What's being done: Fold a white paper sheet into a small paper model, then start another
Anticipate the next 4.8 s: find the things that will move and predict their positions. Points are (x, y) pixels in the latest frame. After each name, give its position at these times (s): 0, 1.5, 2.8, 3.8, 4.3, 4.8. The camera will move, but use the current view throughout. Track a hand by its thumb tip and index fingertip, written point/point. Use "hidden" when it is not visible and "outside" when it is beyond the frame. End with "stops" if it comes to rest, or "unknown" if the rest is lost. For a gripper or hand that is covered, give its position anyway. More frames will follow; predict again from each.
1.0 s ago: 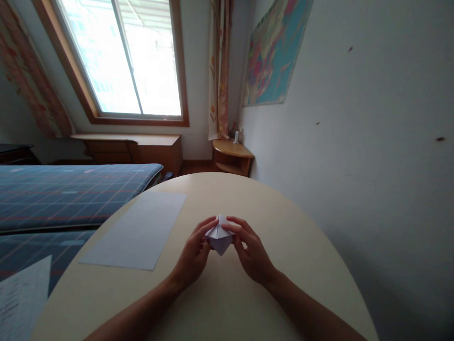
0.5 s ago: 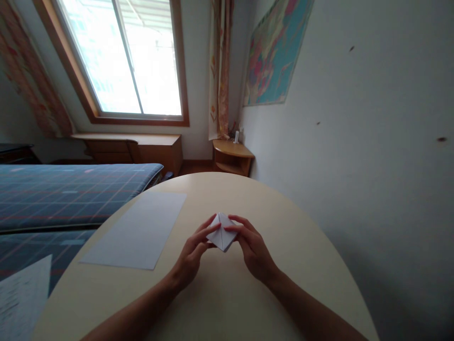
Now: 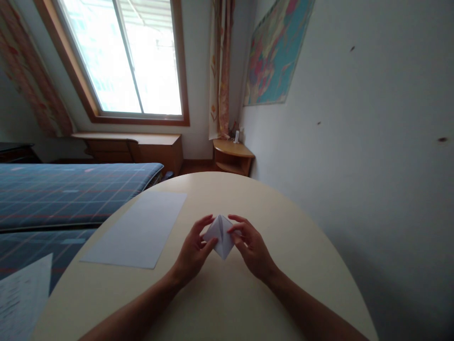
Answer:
folded white paper model: (222, 236) (222, 255) (220, 250) (223, 257) (226, 260) (222, 252)
left hand: (218, 237)/(213, 217) (220, 250)/(227, 248) (223, 245)/(224, 248) (223, 240)/(223, 250) (223, 245)/(217, 262) (218, 235)/(216, 249)
right hand: (233, 235)/(228, 234) (224, 251)/(222, 245) (224, 243)/(225, 241) (224, 242)/(224, 242) (224, 244)/(223, 247) (225, 240)/(225, 241)

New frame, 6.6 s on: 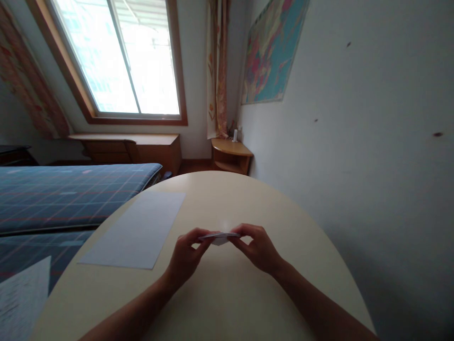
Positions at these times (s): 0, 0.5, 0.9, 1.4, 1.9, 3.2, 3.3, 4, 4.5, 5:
folded white paper model: (221, 238) (222, 248) (221, 241) (217, 236) (216, 229) (207, 233) (207, 231) (211, 231) (218, 238) (221, 243)
left hand: (213, 237)/(213, 238) (211, 249)/(217, 250) (207, 251)/(214, 249) (208, 243)/(213, 233) (219, 241)/(204, 216) (214, 234)/(200, 219) (213, 233)/(201, 220) (213, 235)/(210, 233) (215, 232)/(223, 225) (215, 233)/(221, 231)
right hand: (229, 237)/(228, 240) (235, 246)/(229, 241) (239, 240)/(229, 223) (227, 234)/(228, 227) (226, 235)/(230, 230) (217, 240)/(213, 234) (216, 239)/(213, 236) (213, 236)/(215, 221) (223, 233)/(222, 229) (222, 231)/(222, 232)

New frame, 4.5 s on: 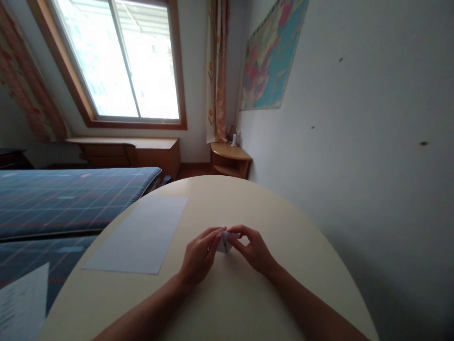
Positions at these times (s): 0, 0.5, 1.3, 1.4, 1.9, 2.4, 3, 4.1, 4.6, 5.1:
folded white paper model: (224, 242) (227, 247) (221, 235) (222, 236) (222, 234) (224, 232) (230, 240) (225, 237) stops
left hand: (221, 236)/(228, 229) (221, 237)/(227, 235) (203, 222)/(208, 224) (204, 222)/(209, 224) (209, 228)/(213, 228) (204, 227)/(208, 228) (206, 231)/(211, 235) (223, 240)/(218, 233) (225, 240)/(222, 239) (225, 239)/(224, 241)
right hand: (228, 237)/(228, 233) (228, 235)/(227, 236) (239, 223)/(231, 227) (243, 226)/(234, 230) (227, 255)/(224, 245) (229, 246)/(232, 240) (232, 256)/(230, 225) (231, 248)/(233, 239) (231, 244)/(233, 236) (231, 240)/(231, 243)

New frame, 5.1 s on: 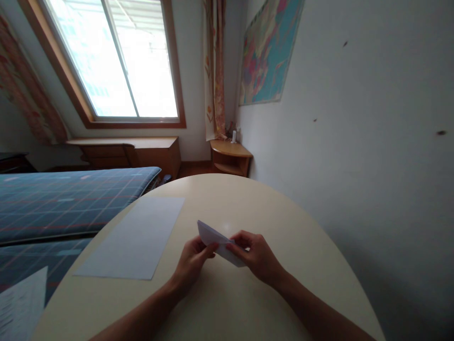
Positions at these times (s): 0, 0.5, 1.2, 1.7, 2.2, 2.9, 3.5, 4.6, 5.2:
folded white paper model: (220, 243) (219, 248) (227, 251) (224, 250) (224, 247) (224, 247) (227, 254) (226, 267) (226, 266)
left hand: (219, 243)/(220, 244) (216, 238)/(213, 240) (221, 249)/(222, 253) (218, 248)/(218, 251) (218, 252)/(221, 252) (213, 255)/(217, 256) (217, 267)/(219, 258) (214, 260)/(227, 253) (211, 261)/(224, 254)
right hand: (226, 244)/(227, 247) (226, 247)/(226, 244) (228, 250)/(227, 251) (230, 246)/(225, 243) (233, 252)/(231, 249) (232, 254)/(230, 251) (236, 247)/(230, 238) (233, 259)/(231, 256) (237, 258)/(229, 260)

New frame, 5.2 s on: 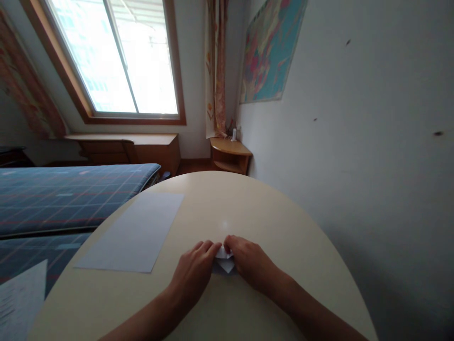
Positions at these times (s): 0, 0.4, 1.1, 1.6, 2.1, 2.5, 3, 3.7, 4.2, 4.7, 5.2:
folded white paper model: (224, 260) (223, 259) (225, 263) (226, 259) (225, 248) (225, 247) (225, 247) (225, 248) (225, 248) (225, 242) (223, 236)
left hand: (209, 256)/(222, 249) (210, 252)/(220, 245) (207, 256)/(220, 251) (219, 254)/(222, 248) (217, 249)/(219, 240) (217, 249)/(219, 241) (217, 250)/(222, 239) (216, 251)/(221, 243) (216, 251)/(221, 240) (214, 250)/(217, 235) (214, 233)/(217, 240)
right hand: (235, 253)/(227, 255) (225, 253)/(218, 244) (234, 256)/(214, 249) (231, 253)/(216, 239) (227, 255)/(222, 236) (229, 251)/(223, 238) (230, 253)/(221, 239) (234, 254)/(226, 241) (233, 254)/(227, 240) (234, 254)/(228, 232) (233, 236)/(234, 212)

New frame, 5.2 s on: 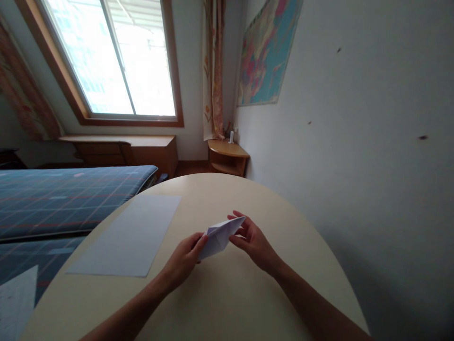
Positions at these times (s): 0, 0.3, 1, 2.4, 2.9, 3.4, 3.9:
folded white paper model: (219, 238) (219, 237) (224, 263) (224, 261) (218, 272) stops
left hand: (211, 235)/(214, 242) (217, 243)/(218, 243) (223, 250)/(225, 248) (212, 249)/(213, 245) (209, 262)/(216, 261) stops
right hand: (230, 237)/(231, 214) (225, 243)/(226, 218) (222, 247)/(214, 235) (228, 247)/(220, 244) (223, 258)/(218, 256) (224, 255)/(221, 255) (230, 258)/(222, 258)

